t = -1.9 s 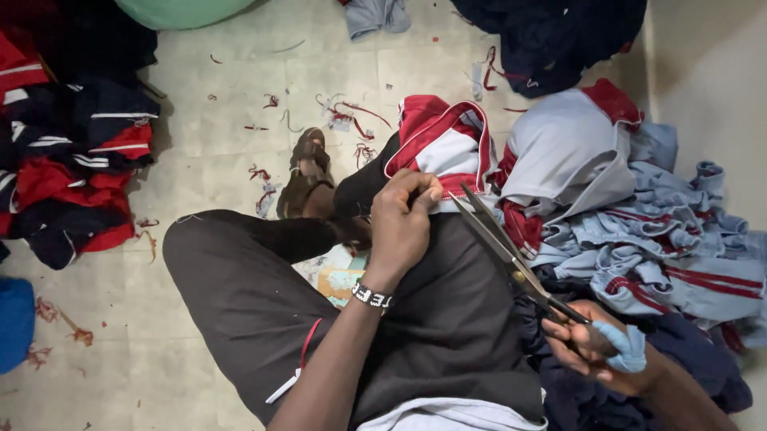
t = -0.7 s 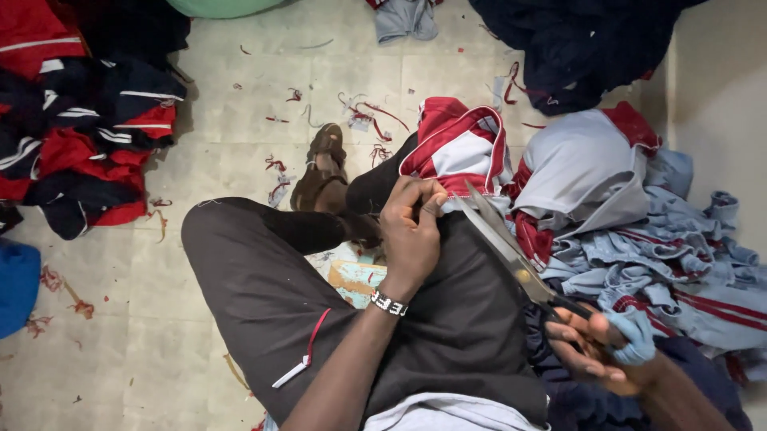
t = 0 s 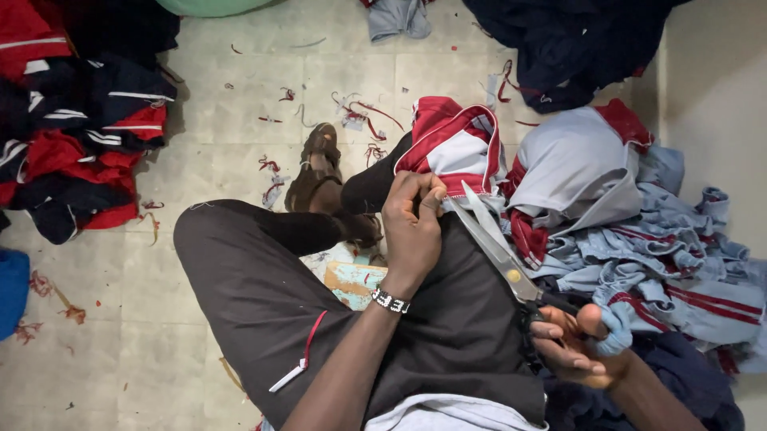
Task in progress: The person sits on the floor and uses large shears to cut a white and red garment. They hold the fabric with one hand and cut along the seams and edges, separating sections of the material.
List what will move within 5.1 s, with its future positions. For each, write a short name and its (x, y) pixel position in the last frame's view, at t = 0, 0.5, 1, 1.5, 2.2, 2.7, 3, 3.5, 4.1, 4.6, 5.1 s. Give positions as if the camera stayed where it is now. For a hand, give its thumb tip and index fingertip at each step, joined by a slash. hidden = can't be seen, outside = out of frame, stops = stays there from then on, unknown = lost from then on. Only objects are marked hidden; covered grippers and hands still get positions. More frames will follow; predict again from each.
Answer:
large tailor's shears with blue-wrapped handle: (515, 278) (508, 259) (526, 101) (494, 148) (468, 165) (475, 156) (491, 103) outside (459, 122) (376, 157) (430, 89)
white and red shirt: (453, 150) (461, 147) (461, 147) (461, 147) (446, 144) (438, 143) (399, 107) (394, 94) (319, 293) (256, 351) (375, 316)
left hand: (440, 191)/(445, 192) (421, 208)/(427, 206) (404, 190)/(394, 173) (362, 239)/(359, 229) (399, 306)/(402, 305) (397, 299)/(399, 297) (379, 286)/(381, 279) (351, 232)/(323, 189) (334, 200)/(342, 197) (335, 200)/(330, 213) (308, 371)/(315, 378)
right hand: (593, 309)/(546, 313) (555, 308)/(542, 323) (482, 154)/(499, 152) (490, 184)/(491, 188) (465, 197)/(466, 196) (469, 187)/(471, 190) (479, 154)/(485, 145) outside (441, 209)/(466, 195) (372, 233)/(388, 217) (403, 173)/(427, 158)

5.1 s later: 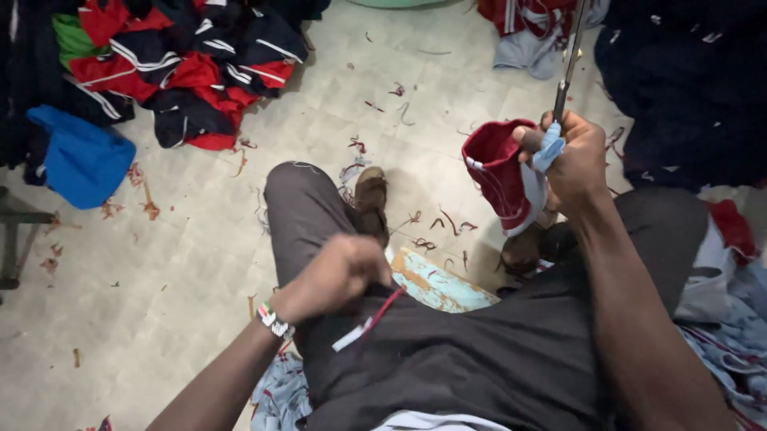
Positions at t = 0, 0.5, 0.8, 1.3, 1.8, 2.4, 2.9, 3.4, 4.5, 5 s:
large tailor's shears with blue-wrapped handle: (572, 62) (654, 57) (601, 76) (459, 120) (458, 150) (570, 62) (552, 66) (541, 81) (707, 39) (635, 54)
white and red shirt: (506, 174) (524, 160) (437, 191) (418, 196) (422, 188) (485, 161) (468, 166) (467, 159) (537, 122) (536, 118)
left hand: (376, 270)/(382, 275) (463, 199)/(470, 181) (425, 164)/(456, 142) (406, 171)/(414, 160) (385, 132)/(420, 133) (472, 182)/(475, 182) (444, 164)/(443, 135) (445, 184)/(432, 125) (533, 219)/(489, 160) (520, 148)/(506, 115)
right hand: (517, 132)/(542, 126) (590, 147)/(613, 135) (539, 146)/(567, 137) (443, 199)/(463, 181) (444, 202)/(465, 191) (509, 153)/(533, 143) (512, 157)/(525, 141) (507, 169)/(519, 150) (603, 92)/(638, 89) (576, 109)/(601, 115)

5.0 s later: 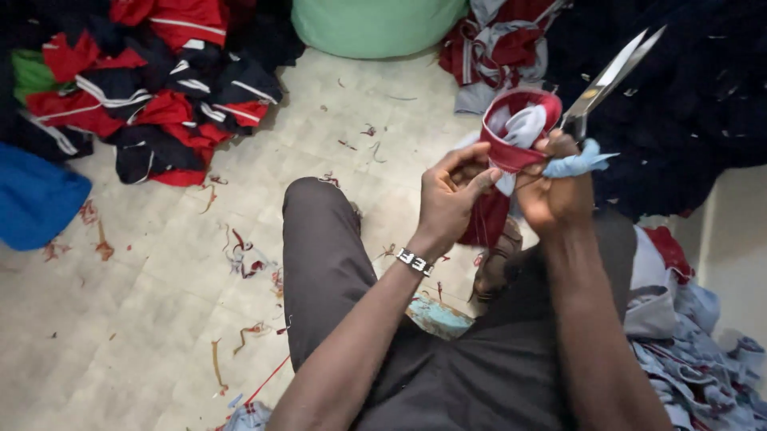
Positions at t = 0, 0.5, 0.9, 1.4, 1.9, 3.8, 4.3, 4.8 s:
large tailor's shears with blue-wrapped handle: (587, 101) (556, 112) (549, 113) (532, 117) (524, 120) (675, 95) (429, 196) (437, 193)
white and red shirt: (509, 150) (488, 173) (491, 180) (479, 179) (478, 185) (507, 164) (419, 216) (420, 218)
left hand: (499, 174)/(485, 146) (482, 187)/(481, 180) (468, 189)/(466, 180) (481, 203)/(474, 181) (480, 201)/(482, 197) (406, 148)/(427, 127) (346, 255)/(346, 275) (364, 257)/(362, 257)
right hand: (543, 143)/(564, 148) (537, 161)/(535, 150) (533, 164)/(540, 156) (522, 166)/(516, 157) (521, 167)/(520, 163) (636, 235)/(639, 202) (436, 257)/(444, 249) (429, 261)/(443, 247)

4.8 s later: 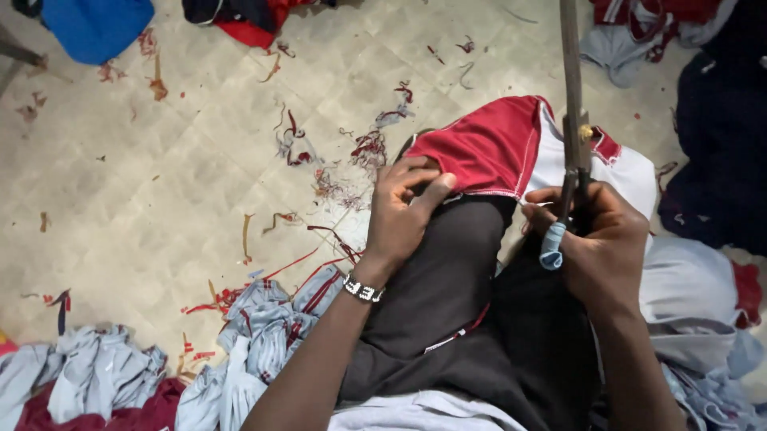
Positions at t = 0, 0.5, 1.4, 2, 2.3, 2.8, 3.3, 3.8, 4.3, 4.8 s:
large tailor's shears with blue-wrapped handle: (578, 138) (535, 181) (653, 258) (655, 271) (659, 274) (618, 286) (622, 244) (635, 233) (668, 226) (688, 223)
white and red shirt: (539, 162) (570, 183) (565, 205) (585, 226) (595, 230) (599, 227) (603, 220) (605, 223) (586, 223) (608, 225)
left hand: (452, 185)/(445, 184) (474, 134)/(481, 100) (597, 199)/(618, 176) (605, 203)/(629, 186) (605, 194)/(620, 195) (596, 173)/(606, 172) (608, 172)/(612, 172) (601, 175)/(604, 173) (394, 138)/(385, 147) (532, 193)/(494, 179)
right hand: (529, 215)/(552, 205) (523, 263)/(538, 264) (685, 315)/(662, 339) (680, 330)/(664, 352) (683, 332)/(667, 354) (637, 357)/(616, 370) (636, 303)/(614, 321) (614, 283)/(608, 302) (632, 277)/(634, 289) (644, 272)/(648, 289)

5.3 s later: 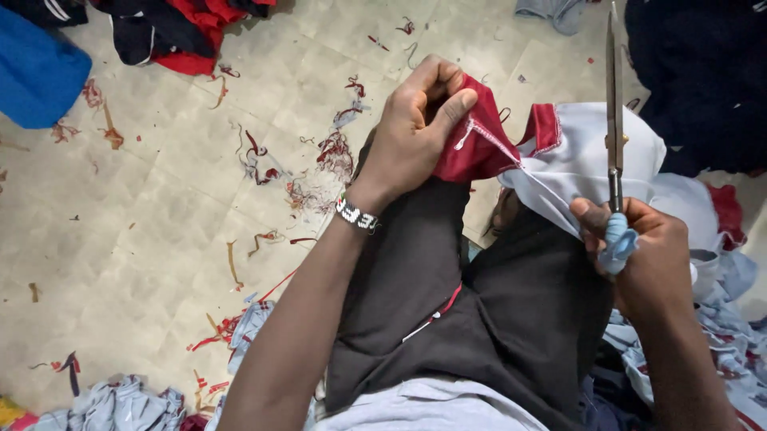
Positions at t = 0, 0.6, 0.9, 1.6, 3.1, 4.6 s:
large tailor's shears with blue-wrapped handle: (615, 146) (469, 225) (467, 221) (461, 243) (455, 251) (462, 242)
white and red shirt: (557, 162) (550, 175) (544, 169) stops
left hand: (470, 97)/(457, 103) (405, 161)/(397, 109) (415, 167)/(411, 142) (395, 163)/(397, 157) (383, 172)/(390, 168) (388, 155)/(394, 147)
right hand: (580, 205)/(592, 226) (480, 287)/(496, 303) (484, 282)/(493, 301) (495, 298)/(504, 320) (512, 295)/(505, 322) (500, 295)/(504, 317)

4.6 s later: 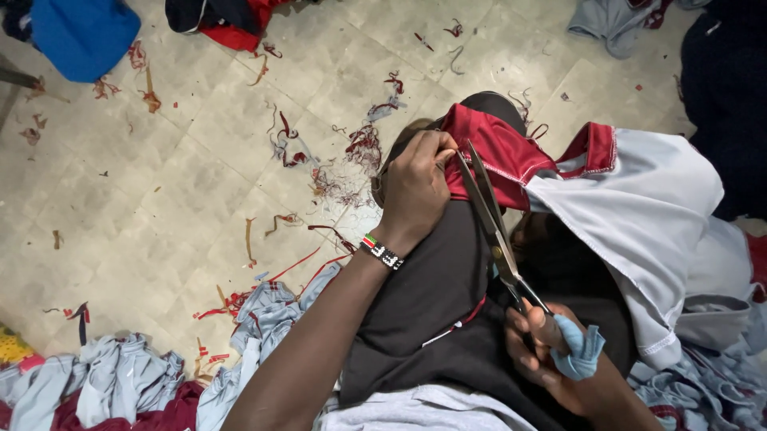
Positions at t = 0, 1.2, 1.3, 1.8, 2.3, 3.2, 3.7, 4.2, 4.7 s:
large tailor's shears with blue-wrapped handle: (502, 254) (505, 233) (506, 235) (546, 149) (538, 216) (492, 245) (562, 117) (746, 116) outside
white and red shirt: (599, 195) (593, 192) (593, 192) (602, 193) (607, 197) (595, 189) (622, 192) (670, 197) (691, 213)
left hand: (443, 154)/(452, 148) (355, 148)/(356, 141) (318, 154)/(319, 147) (471, 175)/(459, 137) (456, 156)/(462, 150) (404, 141)/(411, 138) (487, 181)/(479, 171) (604, 178)/(640, 129) (669, 201)/(690, 180)
right hand: (535, 314)/(534, 337) (505, 303)/(504, 307) (505, 301)/(505, 310) (495, 234)/(529, 234) (528, 291)/(537, 284) (498, 314)/(509, 323) (502, 212)/(520, 187) (626, 186)/(655, 199) (668, 188)/(686, 194)

